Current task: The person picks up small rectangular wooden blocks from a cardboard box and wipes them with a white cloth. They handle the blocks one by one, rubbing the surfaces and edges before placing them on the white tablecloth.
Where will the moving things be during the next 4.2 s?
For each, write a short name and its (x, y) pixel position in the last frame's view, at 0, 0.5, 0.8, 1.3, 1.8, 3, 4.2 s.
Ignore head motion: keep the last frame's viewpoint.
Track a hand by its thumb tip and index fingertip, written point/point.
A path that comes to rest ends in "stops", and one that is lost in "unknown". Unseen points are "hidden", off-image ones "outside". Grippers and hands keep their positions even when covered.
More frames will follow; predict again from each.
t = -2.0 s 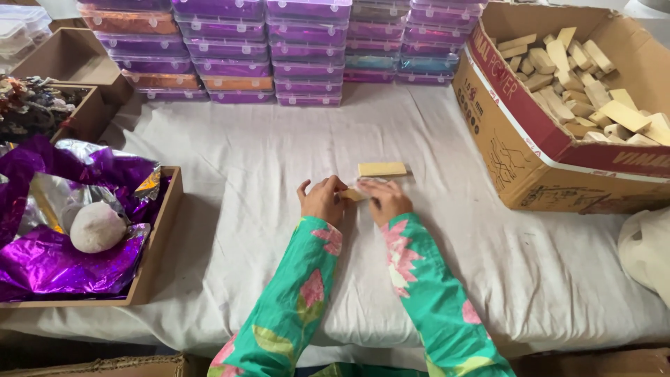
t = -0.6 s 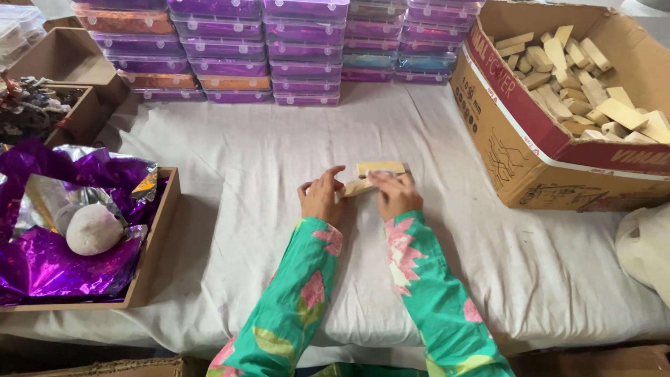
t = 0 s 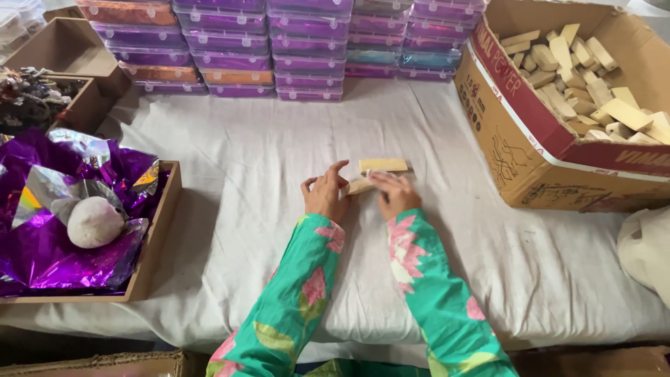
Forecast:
small white cloth: (374, 177) (382, 174) (352, 184) (351, 184) (353, 185) (372, 183) (371, 181)
left hand: (348, 197)/(345, 161) (352, 195)/(344, 162) (340, 193)/(341, 159) (349, 196)/(340, 158) (348, 196)/(342, 159) (355, 205)/(343, 168) (351, 201)/(342, 180)
right hand: (383, 192)/(371, 177) (388, 189)/(377, 173) (363, 198)/(353, 184) (361, 200)/(351, 187) (364, 199)/(352, 186) (378, 197)/(365, 183) (375, 196)/(361, 182)

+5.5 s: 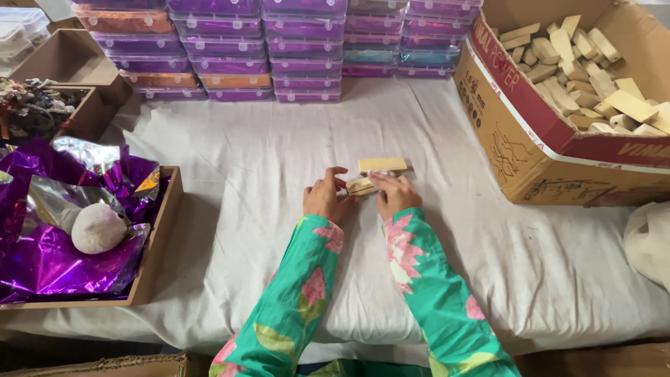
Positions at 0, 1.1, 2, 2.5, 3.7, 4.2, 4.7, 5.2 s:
small white cloth: (377, 177) (381, 175) (355, 181) (361, 180) (353, 182) (374, 179) (372, 177) (362, 180)
right hand: (381, 191)/(370, 176) (386, 189)/(374, 174) (364, 199)/(353, 184) (368, 198)/(356, 182) (367, 197)/(355, 180) (382, 187)/(370, 175) (377, 193)/(365, 179) (373, 196)/(360, 181)

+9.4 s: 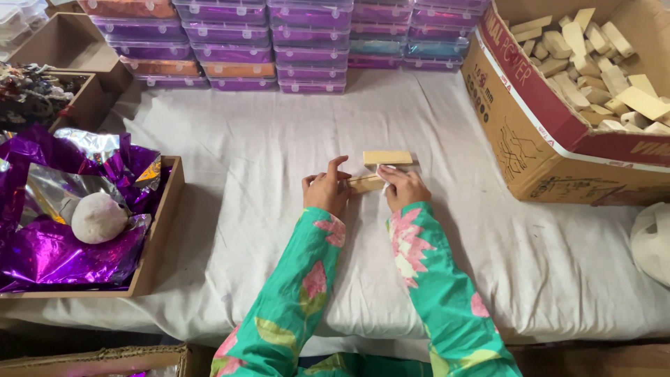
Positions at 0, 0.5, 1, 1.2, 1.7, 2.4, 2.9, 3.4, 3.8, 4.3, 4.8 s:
small white cloth: (385, 175) (383, 174) (374, 175) (396, 175) (393, 175) (384, 172) (382, 170) (371, 170) (370, 182) (381, 179) (364, 179)
left hand: (351, 192)/(345, 159) (354, 194)/(346, 161) (357, 197)/(345, 164) (356, 196)/(344, 164) (352, 196)/(344, 162) (356, 195)/(347, 166) (356, 191)/(343, 171) (363, 186)/(347, 182) (359, 193)/(356, 182) (353, 189)/(350, 176) (351, 189)/(349, 178)
right hand: (388, 186)/(376, 170) (389, 186)/(376, 171) (377, 193)/(365, 180) (397, 186)/(389, 171) (395, 185)/(384, 170) (386, 191)/(373, 175) (385, 185)/(373, 169) (372, 189)/(365, 171) (367, 189)/(368, 180) (386, 190)/(377, 169) (369, 192)/(355, 174)

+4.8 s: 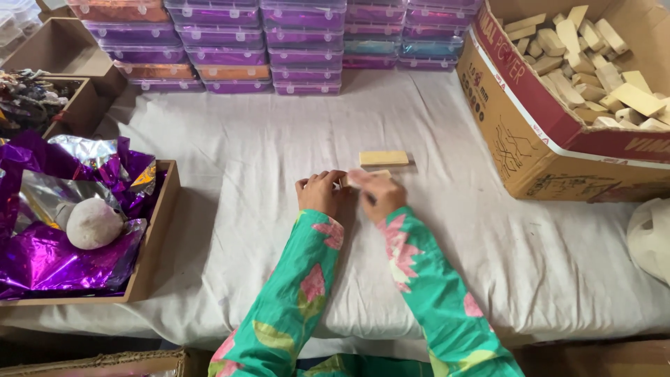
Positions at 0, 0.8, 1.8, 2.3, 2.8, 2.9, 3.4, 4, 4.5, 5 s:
small wooden block: (366, 178) (361, 176) (373, 165) (367, 175) (369, 176) (363, 177) stops
small white cloth: (358, 178) (382, 172) (385, 195) (353, 183) (353, 184) (367, 175) (376, 165) (366, 176) (369, 175) (378, 173)
left hand: (346, 189)/(343, 178) (351, 186)/(342, 175) (358, 189)/(344, 163) (342, 190)/(338, 167) (340, 189)/(339, 165) (349, 190)/(339, 167) (349, 179)/(342, 173) (354, 195)/(346, 175) (354, 191)/(342, 166) (355, 190)/(341, 169)
right hand: (364, 191)/(349, 173) (384, 185)/(373, 164) (385, 171)/(392, 158) (358, 199)/(347, 179) (358, 197)/(347, 182) (373, 192)/(359, 173) (380, 182)/(367, 160) (374, 192)/(362, 170) (375, 193)/(362, 175) (383, 188)/(371, 172)

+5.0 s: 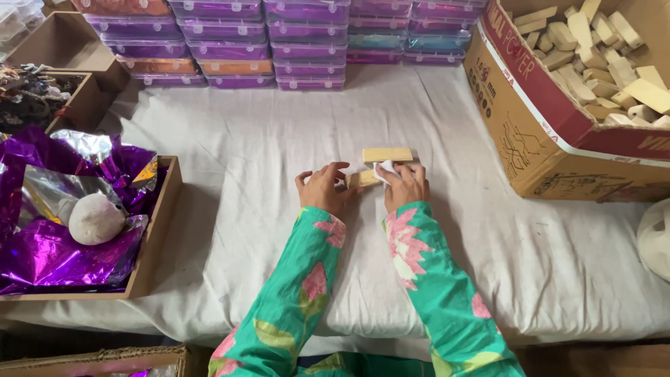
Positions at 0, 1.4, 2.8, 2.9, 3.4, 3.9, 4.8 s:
small wooden block: (368, 178) (373, 177) (366, 176) (365, 181) (366, 183) (369, 182) (345, 150)
small white cloth: (383, 171) (355, 180) (382, 169) (372, 173) (377, 173) (380, 170) (400, 180)
left hand: (360, 188)/(346, 167) (350, 192)/(349, 167) (356, 185)/(350, 174) (354, 176)/(349, 175) (350, 179)/(349, 173) (358, 181)/(352, 180) (335, 165)/(329, 152)
right hand: (389, 186)/(376, 170) (355, 191)/(352, 183) (388, 176)/(383, 165) (380, 178)/(372, 167) (381, 181)/(373, 169) (386, 175)/(379, 164) (417, 171)/(407, 157)

